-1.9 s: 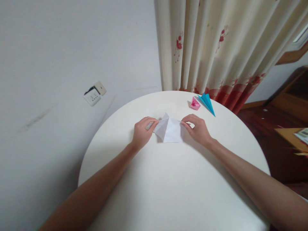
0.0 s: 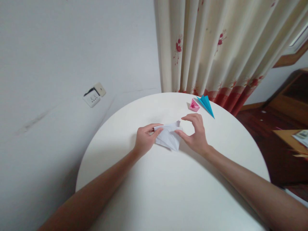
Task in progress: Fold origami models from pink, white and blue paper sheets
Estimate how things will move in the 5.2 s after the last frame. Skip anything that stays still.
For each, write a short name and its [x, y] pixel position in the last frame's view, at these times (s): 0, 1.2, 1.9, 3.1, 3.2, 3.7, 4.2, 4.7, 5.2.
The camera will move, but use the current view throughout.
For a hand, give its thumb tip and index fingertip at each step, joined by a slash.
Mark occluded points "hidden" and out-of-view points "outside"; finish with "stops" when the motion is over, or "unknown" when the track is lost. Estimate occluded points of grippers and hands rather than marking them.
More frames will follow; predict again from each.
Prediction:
white origami paper: [168, 136] [169, 131] [171, 137] [170, 149] [170, 149] [169, 142] [169, 132] [169, 133] [172, 133]
left hand: [162, 129]/[163, 127] [162, 129]/[162, 125] [164, 131]/[164, 130] [169, 137]/[169, 137] [169, 136]/[169, 137] [166, 131]/[164, 131] [167, 131]/[170, 133] [170, 136]/[171, 136] [172, 139]/[173, 141]
right hand: [176, 130]/[181, 121] [178, 128]/[180, 129] [173, 133]/[175, 126] [169, 137]/[171, 140] [170, 136]/[171, 139] [174, 129]/[172, 133] [172, 134]/[171, 136] [171, 135]/[171, 135] [174, 130]/[173, 133]

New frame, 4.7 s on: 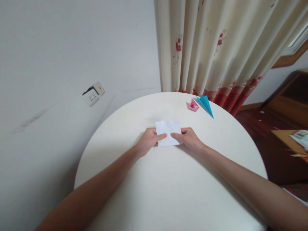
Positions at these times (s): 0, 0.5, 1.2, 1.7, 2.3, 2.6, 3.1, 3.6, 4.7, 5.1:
white origami paper: [168, 132] [171, 132] [172, 139] [172, 151] [167, 136] [170, 134] [167, 128] [164, 126] [170, 133] [168, 137]
left hand: [169, 135]/[170, 135] [171, 138]/[172, 140] [169, 136]/[170, 137] [171, 141]/[170, 145] [164, 129]/[165, 133] [168, 135]/[169, 132] [170, 135]/[168, 131] [168, 133]/[165, 129] [165, 128]/[163, 127] [169, 134]/[169, 133]
right hand: [170, 135]/[170, 134] [173, 130]/[172, 132] [176, 127]/[177, 130] [169, 138]/[170, 140] [171, 135]/[172, 138] [173, 131]/[176, 134] [169, 136]/[173, 142] [172, 131]/[175, 140] [171, 134]/[169, 133] [170, 135]/[169, 135]

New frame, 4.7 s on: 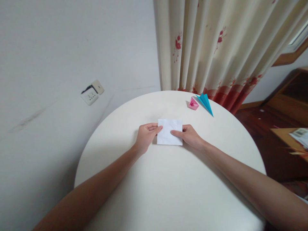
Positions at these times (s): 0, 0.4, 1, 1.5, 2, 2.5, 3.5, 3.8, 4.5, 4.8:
white origami paper: [170, 132] [168, 136] [169, 140] [168, 142] [174, 130] [170, 137] [167, 134] [168, 138] [167, 133] [169, 131]
left hand: [164, 126]/[163, 126] [168, 133]/[168, 131] [170, 135]/[169, 134] [170, 134]/[168, 137] [170, 134]/[170, 137] [169, 133]/[170, 135] [163, 126]/[165, 127] [166, 133]/[167, 132] [164, 128]/[163, 124] [164, 128]/[160, 122]
right hand: [170, 132]/[169, 132] [170, 133]/[169, 134] [170, 135]/[171, 135] [170, 131]/[172, 133] [180, 122]/[180, 123] [174, 126]/[176, 128] [171, 138]/[174, 141] [173, 140]/[173, 143] [175, 127]/[175, 127] [177, 125]/[177, 122]

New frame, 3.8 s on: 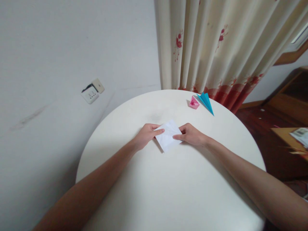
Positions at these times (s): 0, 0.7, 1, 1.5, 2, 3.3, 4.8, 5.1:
white origami paper: [168, 135] [168, 131] [169, 129] [169, 130] [169, 129] [168, 130] [169, 146] [171, 148]
left hand: [166, 131]/[168, 130] [164, 126]/[163, 122] [164, 126]/[160, 120] [164, 125]/[162, 121] [164, 126]/[161, 117] [164, 127]/[166, 122] [170, 140]/[166, 144] [171, 142]/[168, 146]
right hand: [174, 138]/[174, 141] [175, 125]/[175, 125] [177, 123]/[177, 120] [177, 123]/[177, 120] [178, 123]/[177, 120] [178, 123]/[176, 122] [167, 135]/[167, 137] [169, 129]/[172, 136]

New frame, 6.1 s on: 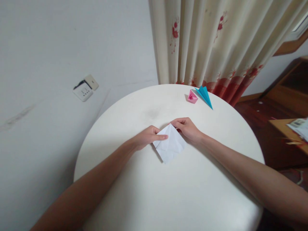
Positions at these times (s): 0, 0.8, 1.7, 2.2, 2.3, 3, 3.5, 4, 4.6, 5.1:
white origami paper: [169, 143] [171, 142] [174, 131] [168, 140] [167, 133] [166, 129] stops
left hand: [169, 138]/[167, 143] [171, 136]/[168, 141] [170, 139]/[168, 140] [170, 137]/[167, 139] [168, 130]/[167, 133] [166, 126]/[166, 126] [162, 121]/[163, 127] [159, 117]/[163, 124] [159, 119]/[159, 127] [163, 123]/[163, 125]
right hand: [170, 123]/[170, 128] [171, 120]/[172, 128] [174, 122]/[175, 124] [167, 129]/[167, 132] [170, 121]/[169, 124] [173, 124]/[173, 124] [170, 127]/[162, 120] [174, 130]/[160, 122] [165, 127]/[164, 123] [165, 130]/[164, 130]

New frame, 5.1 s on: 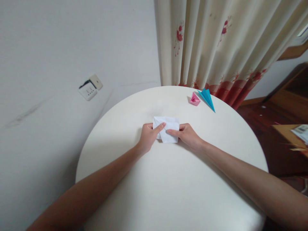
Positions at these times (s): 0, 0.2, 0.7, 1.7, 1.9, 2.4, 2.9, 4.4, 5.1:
white origami paper: [167, 130] [168, 131] [168, 132] [165, 127] [162, 124] [168, 132] [170, 127] [171, 124] [172, 125]
left hand: [166, 124]/[166, 126] [169, 127]/[167, 128] [163, 121]/[164, 127] [165, 123]/[165, 125] [162, 121]/[163, 121] [166, 125]/[167, 129] [159, 118]/[160, 112] [165, 123]/[164, 116] [166, 125]/[165, 120]

